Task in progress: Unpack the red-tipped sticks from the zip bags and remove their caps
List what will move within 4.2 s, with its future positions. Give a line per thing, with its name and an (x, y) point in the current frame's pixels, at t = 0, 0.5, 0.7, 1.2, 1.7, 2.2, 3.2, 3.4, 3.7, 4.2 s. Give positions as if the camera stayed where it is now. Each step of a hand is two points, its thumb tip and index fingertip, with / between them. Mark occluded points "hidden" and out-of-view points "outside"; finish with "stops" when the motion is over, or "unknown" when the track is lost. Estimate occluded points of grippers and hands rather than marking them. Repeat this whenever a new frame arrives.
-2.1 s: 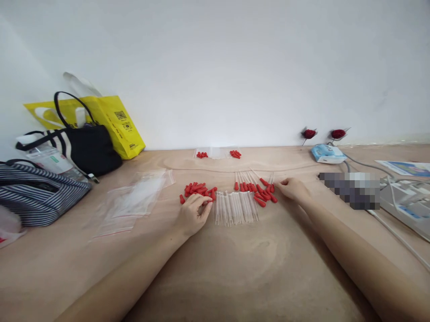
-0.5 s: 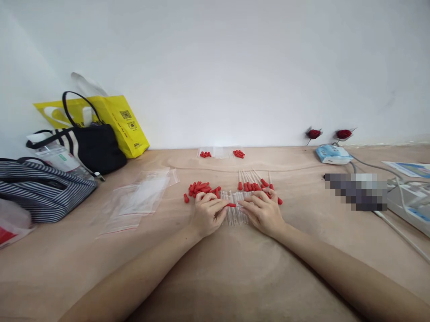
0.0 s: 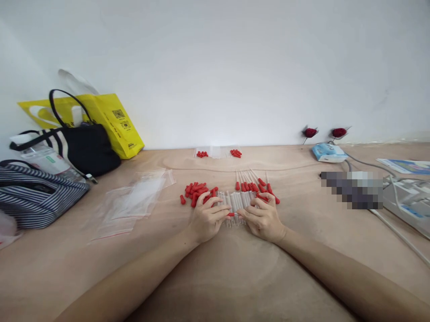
red rubber cap: (230, 215) (230, 215) (229, 216) (187, 185) (184, 200) (184, 200) hidden hidden hidden hidden
clear glass dropper tube: (237, 215) (237, 215) (238, 216) (253, 193) (243, 201) (239, 206) hidden hidden hidden hidden
red rubber cap: hidden hidden hidden hidden hidden hidden (263, 177) (254, 199) (245, 212) (243, 217)
clear glass dropper tube: hidden hidden hidden hidden hidden hidden (255, 166) (242, 197) (237, 212) (234, 217)
left hand: (230, 215)/(232, 216) (228, 215)/(232, 218) (222, 213)/(228, 216) (188, 190)/(190, 183) (186, 194)/(181, 194) (186, 194)/(184, 194) (182, 190)/(181, 186) (212, 205)/(214, 194) (233, 213)/(237, 209) (229, 215)/(234, 216)
right hand: (244, 215)/(237, 214) (243, 215)/(238, 216) (248, 215)/(243, 214) (257, 197)/(249, 189) (248, 202)/(244, 204) (239, 207)/(241, 209) (261, 175)/(262, 178) (254, 198)/(255, 199) (246, 213)/(246, 213) (245, 218)/(246, 217)

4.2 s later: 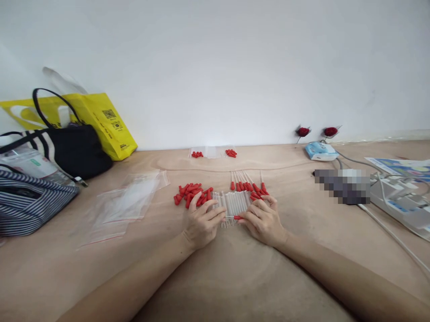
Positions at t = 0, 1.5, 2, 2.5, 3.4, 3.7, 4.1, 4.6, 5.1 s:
red rubber cap: (238, 217) (269, 192) (270, 188) hidden hidden hidden hidden hidden hidden
clear glass dropper tube: (229, 217) (213, 201) (211, 202) hidden hidden hidden hidden hidden hidden
red rubber cap: (263, 187) (263, 187) (263, 187) (263, 187) (234, 221) (233, 222) (233, 223) (234, 225) (253, 219)
clear glass dropper tube: (261, 176) (261, 176) (261, 176) (261, 176) (226, 222) (226, 223) (225, 224) (226, 225) (214, 214)
left hand: (224, 216)/(229, 216) (213, 202)/(213, 203) (211, 197)/(209, 198) (208, 205)/(209, 205) (226, 220)/(230, 218) (223, 221)/(227, 222) (223, 222)/(226, 223) (223, 223)/(225, 224) (212, 213)/(217, 213)
right hand: (240, 218)/(241, 217) (270, 190)/(271, 192) (270, 185)/(272, 190) (263, 180)/(267, 185) (235, 223)/(235, 219) (235, 223)/(236, 221) (236, 227)/(237, 226) (238, 228)/(237, 228) (244, 219)/(243, 221)

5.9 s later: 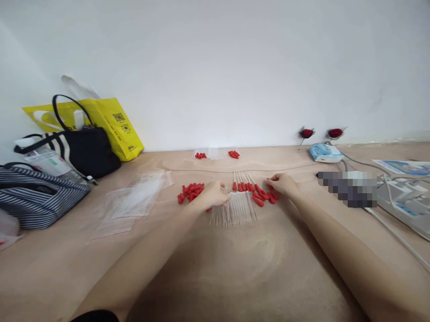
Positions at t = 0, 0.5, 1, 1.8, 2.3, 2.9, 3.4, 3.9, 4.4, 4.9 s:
red rubber cap: hidden hidden (260, 184) (243, 211) (235, 218) (237, 221) (248, 214) (269, 177) (260, 183) hidden
clear glass dropper tube: hidden hidden (252, 177) (229, 211) (229, 219) (230, 221) (219, 210) (218, 190) (226, 193) (226, 194)
left hand: (227, 200)/(227, 191) (230, 201)/(227, 192) (213, 202)/(214, 200) (218, 212)/(220, 197) (227, 220)/(231, 218) (225, 220)/(231, 221) (216, 212)/(220, 211) (217, 190)/(219, 191) (223, 200)/(224, 194) (225, 198)/(224, 194)
right hand: (267, 182)/(270, 186) (265, 181)/(271, 189) (254, 184)/(261, 190) (243, 212)/(247, 214) (238, 220)/(236, 215) (242, 222)/(239, 221) (249, 217)/(246, 216) (268, 179)/(269, 181) (259, 185)/(261, 186) (251, 184)/(257, 188)

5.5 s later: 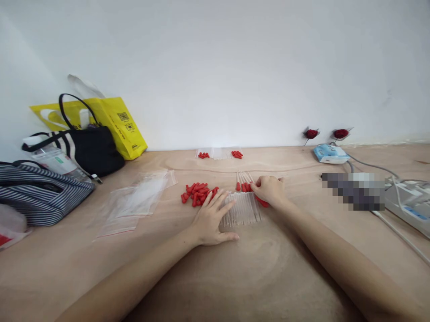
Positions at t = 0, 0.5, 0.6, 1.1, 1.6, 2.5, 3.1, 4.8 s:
red rubber cap: (255, 185) (267, 186) (265, 193) (240, 220) (236, 220) (251, 214) (280, 180) hidden
clear glass dropper tube: (251, 177) (261, 176) (256, 181) (232, 219) (230, 220) (221, 214) (221, 189) hidden
left hand: (237, 239)/(237, 202) (245, 222)/(246, 202) (242, 221)/(244, 200) (226, 221)/(233, 216) (229, 222)/(233, 220) (218, 215)/(221, 215) (218, 191)/(220, 191) (207, 202)/(208, 202)
right hand: (253, 183)/(258, 189) (267, 190)/(271, 195) (267, 195)/(270, 199) (244, 222)/(248, 222) (239, 221)/(237, 218) (252, 216)/(250, 217) (280, 183)/(280, 183) (254, 181)/(259, 185)

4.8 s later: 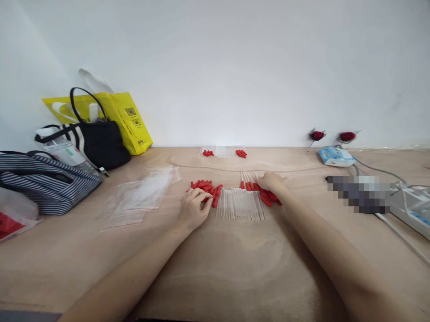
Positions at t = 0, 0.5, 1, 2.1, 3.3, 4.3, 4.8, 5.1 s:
red rubber cap: (258, 185) (260, 206) (251, 215) (246, 220) (265, 183) hidden hidden hidden
clear glass dropper tube: (253, 176) (245, 201) (242, 215) (239, 220) (222, 192) hidden hidden hidden
red rubber cap: hidden (256, 186) (256, 186) (256, 186) (256, 186) (257, 186) (255, 207) (248, 215)
clear glass dropper tube: hidden (251, 176) (251, 176) (251, 176) (251, 176) (251, 177) (239, 207) (240, 215)
left hand: (211, 198)/(212, 199) (221, 205)/(222, 194) (237, 216)/(241, 216) (234, 217)/(236, 219) (222, 195)/(221, 194) (215, 188)/(218, 187) (225, 211)/(228, 197) (235, 217)/(240, 212)
right hand: (258, 180)/(262, 184) (254, 203)/(255, 204) (249, 218)/(247, 214) (250, 220)/(249, 221) (266, 183)/(267, 183) (255, 181)/(259, 187) (254, 208)/(256, 210) (248, 216)/(249, 217)

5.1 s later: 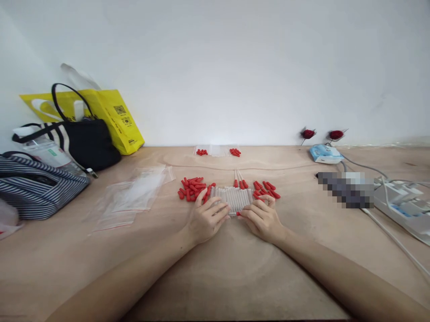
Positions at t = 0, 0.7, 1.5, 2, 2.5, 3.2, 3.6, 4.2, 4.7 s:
red rubber cap: (239, 214) (237, 216) (252, 196) (265, 179) (263, 179) hidden hidden hidden hidden
clear glass dropper tube: (232, 214) (230, 216) (212, 186) (215, 191) (215, 192) hidden hidden hidden hidden
red rubber cap: (245, 184) (245, 184) (245, 184) (245, 184) (245, 184) (245, 184) (250, 198) (238, 214) (237, 216)
clear glass dropper tube: (241, 175) (241, 175) (241, 175) (241, 175) (241, 175) (241, 175) (235, 197) (230, 214) (231, 217)
left hand: (228, 216)/(233, 211) (226, 217)/(229, 215) (206, 192)/(211, 190) (214, 194)/(214, 193) (215, 191)/(215, 190) (212, 206)/(215, 200) (215, 208)/(218, 191) (230, 216)/(236, 211) (230, 219)/(233, 216)
right hand: (241, 215)/(242, 216) (238, 218)/(238, 216) (253, 199)/(249, 195) (265, 178)/(267, 182) (261, 177)/(265, 183) (246, 181)/(249, 185) (253, 198)/(254, 201) (239, 216)/(237, 211) (242, 219)/(240, 219)

